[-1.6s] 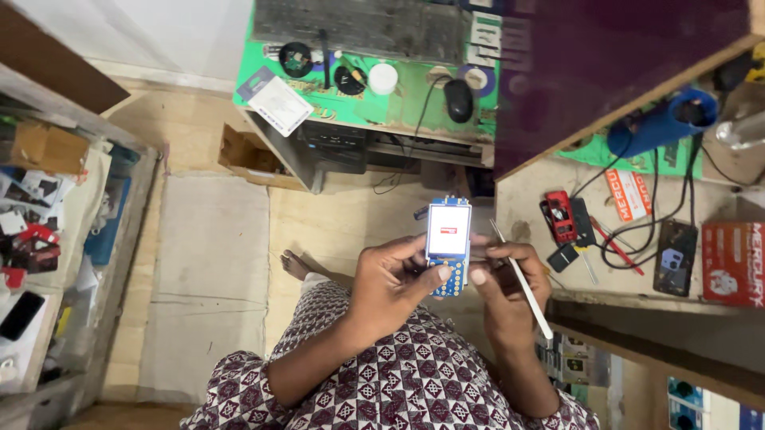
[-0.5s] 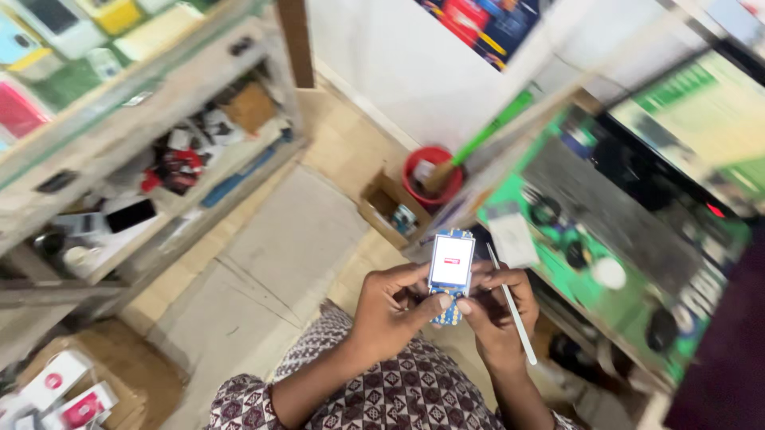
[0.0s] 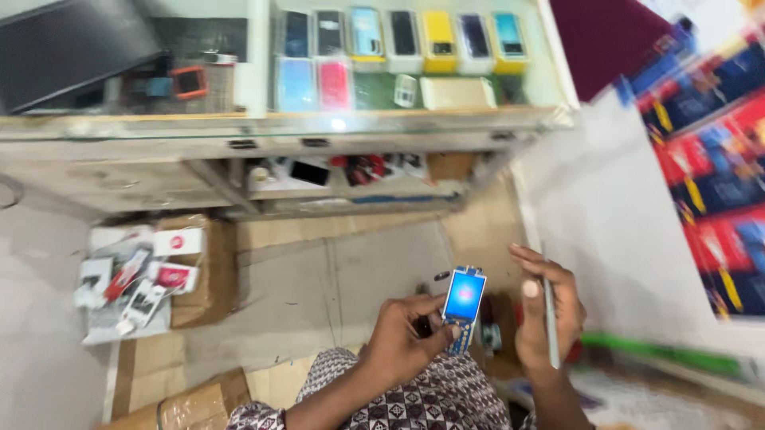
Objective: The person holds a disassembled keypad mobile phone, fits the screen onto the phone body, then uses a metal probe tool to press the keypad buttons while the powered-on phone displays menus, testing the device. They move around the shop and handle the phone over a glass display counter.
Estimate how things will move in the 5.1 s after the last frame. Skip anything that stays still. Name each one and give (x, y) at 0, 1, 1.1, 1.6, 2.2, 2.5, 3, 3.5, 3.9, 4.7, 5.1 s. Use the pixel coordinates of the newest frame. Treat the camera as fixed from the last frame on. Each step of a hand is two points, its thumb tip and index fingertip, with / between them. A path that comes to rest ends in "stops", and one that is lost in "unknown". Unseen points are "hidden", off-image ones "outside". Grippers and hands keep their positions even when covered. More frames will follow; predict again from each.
disassembled keypad phone with lit screen: (461, 309) (429, 101) (426, 83) (341, 18) outside outside outside outside outside outside outside
metal tweezers: (550, 317) (412, 31) (437, 4) (403, 56) (378, 34) (379, 33) (394, 25) (415, 27) (416, 21) (424, 9) (430, 18)
left hand: (453, 332)/(461, 298) (422, 109)/(425, 92) (423, 97)/(425, 77) (339, 29)/(342, 13) outside outside outside outside outside outside outside
right hand: (521, 279)/(521, 263) (400, 17)/outside outside (388, 38)/(388, 31) (370, 20)/(374, 11) (367, 20)/(374, 10) (374, 19)/(378, 8) (396, 30)/(395, 23) (407, 25)/(403, 22) (402, 13)/(404, 7) (407, 19)/(410, 16)

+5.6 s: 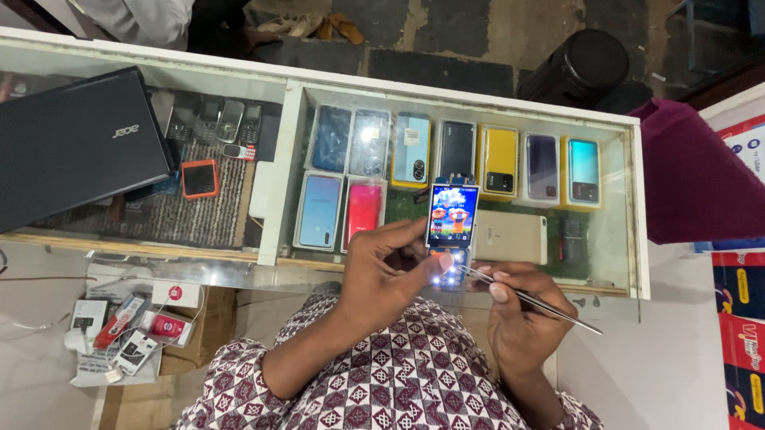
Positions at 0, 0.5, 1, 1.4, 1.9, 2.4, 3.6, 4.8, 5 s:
disassembled keypad phone with lit screen: (451, 233) (484, 239) (494, 252) (496, 244) (506, 242) (504, 240) (499, 249) (493, 251) (492, 252)
metal tweezers: (531, 300) (567, 296) (557, 292) (559, 283) (567, 283) (609, 301) (567, 301) (564, 301) (561, 299)
left hand: (448, 262)/(446, 218) (479, 268)/(475, 225) (494, 282)/(489, 237) (495, 273)/(491, 229) (509, 280)/(500, 226) (508, 279)/(497, 228) (503, 287)/(492, 236) (497, 291)/(483, 240) (496, 290)/(485, 239)
right hand: (498, 284)/(502, 275) (532, 281)/(532, 271) (510, 279)/(517, 257) (511, 268)/(512, 244) (518, 267)/(521, 245) (597, 289)/(604, 266) (523, 287)/(532, 280) (518, 291)/(526, 284) (518, 289)/(524, 283)

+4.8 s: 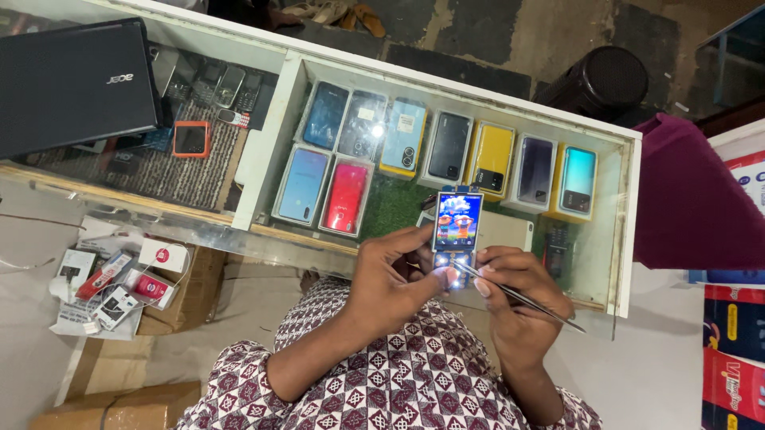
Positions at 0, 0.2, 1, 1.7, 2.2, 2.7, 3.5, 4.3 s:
disassembled keypad phone with lit screen: (455, 236) (454, 237) (449, 240) (453, 242) (461, 239) (458, 242) (460, 248) (459, 255)
metal tweezers: (519, 296) (516, 294) (514, 297) (510, 291) (517, 289) (542, 278) (501, 272) (490, 272)
left hand: (453, 278)/(448, 224) (451, 276)/(449, 224) (446, 278)/(442, 230) (448, 282)/(446, 231) (457, 278)/(455, 227) (456, 279)/(454, 230) (458, 296)/(458, 232) (459, 315)/(463, 254)
right hand: (474, 280)/(483, 275) (475, 279)/(482, 273) (468, 283)/(476, 277) (461, 277)/(471, 269) (473, 276)/(483, 269) (520, 268)/(507, 244) (470, 274)/(478, 238) (472, 283)/(481, 242)

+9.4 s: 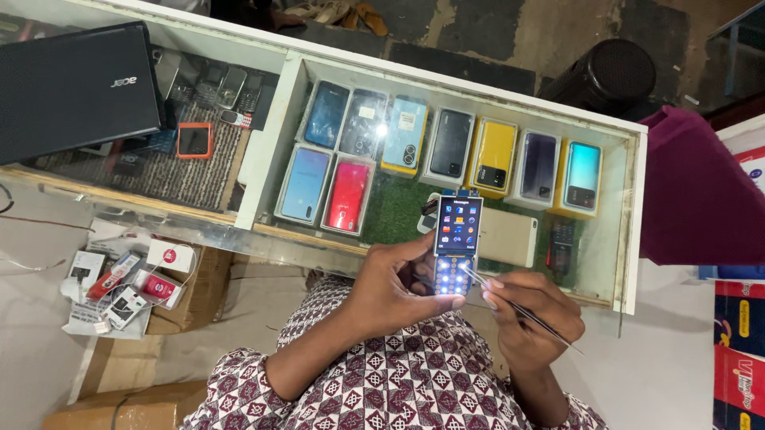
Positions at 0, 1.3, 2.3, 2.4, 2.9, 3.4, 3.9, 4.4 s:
disassembled keypad phone with lit screen: (455, 244) (459, 243) (457, 247) (455, 246) (457, 250) (455, 253) (454, 259) (448, 264)
metal tweezers: (520, 309) (521, 313) (515, 315) (516, 315) (517, 317) (516, 320) (507, 323) (497, 323)
left hand: (461, 303)/(462, 241) (462, 303)/(461, 235) (462, 307)/(461, 246) (459, 308)/(460, 243) (460, 313)/(461, 249) (460, 315)/(459, 259) (457, 323)/(456, 255) (451, 325)/(453, 257)
right hand: (485, 288)/(497, 280) (487, 295)/(501, 288) (482, 297)/(495, 290) (485, 295)/(497, 289) (482, 298)/(494, 288) (480, 300)/(492, 293) (474, 307)/(487, 300) (460, 306)/(472, 298)

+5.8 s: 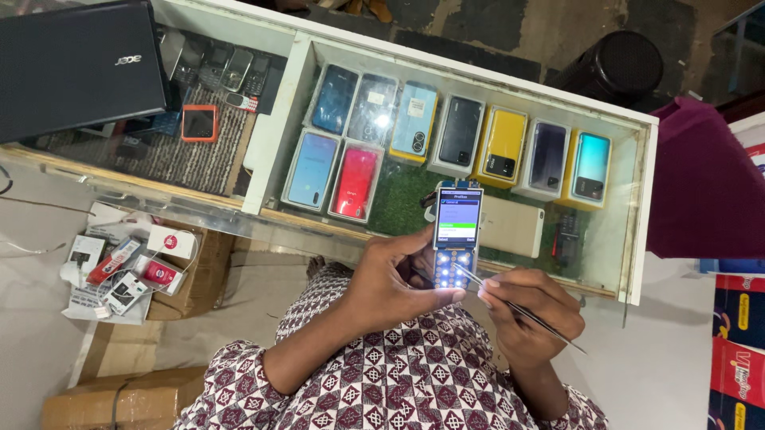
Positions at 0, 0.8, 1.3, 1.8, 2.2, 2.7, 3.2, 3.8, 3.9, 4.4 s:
disassembled keypad phone with lit screen: (455, 236) (462, 236) (463, 235) (464, 233) (467, 232) (470, 233) (467, 234) (470, 235) (471, 235) (476, 237)
metal tweezers: (519, 308) (521, 303) (526, 307) (526, 305) (530, 304) (532, 305) (530, 305) (532, 305) (537, 305) (540, 310)
left hand: (460, 296)/(458, 224) (467, 297)/(465, 230) (468, 295)/(465, 229) (469, 294)/(466, 228) (472, 293)/(469, 228) (474, 292)/(470, 227) (471, 294)/(468, 231) (474, 294)/(470, 229) (476, 295)/(472, 230) (481, 297)/(478, 227)
right hand: (480, 288)/(494, 281) (486, 282)/(500, 273) (488, 285)/(503, 277) (485, 285)/(500, 276) (490, 285)/(505, 277) (492, 284)/(506, 278) (491, 287)/(505, 279) (493, 286)/(508, 278) (497, 286)/(512, 278) (499, 290)/(514, 281)

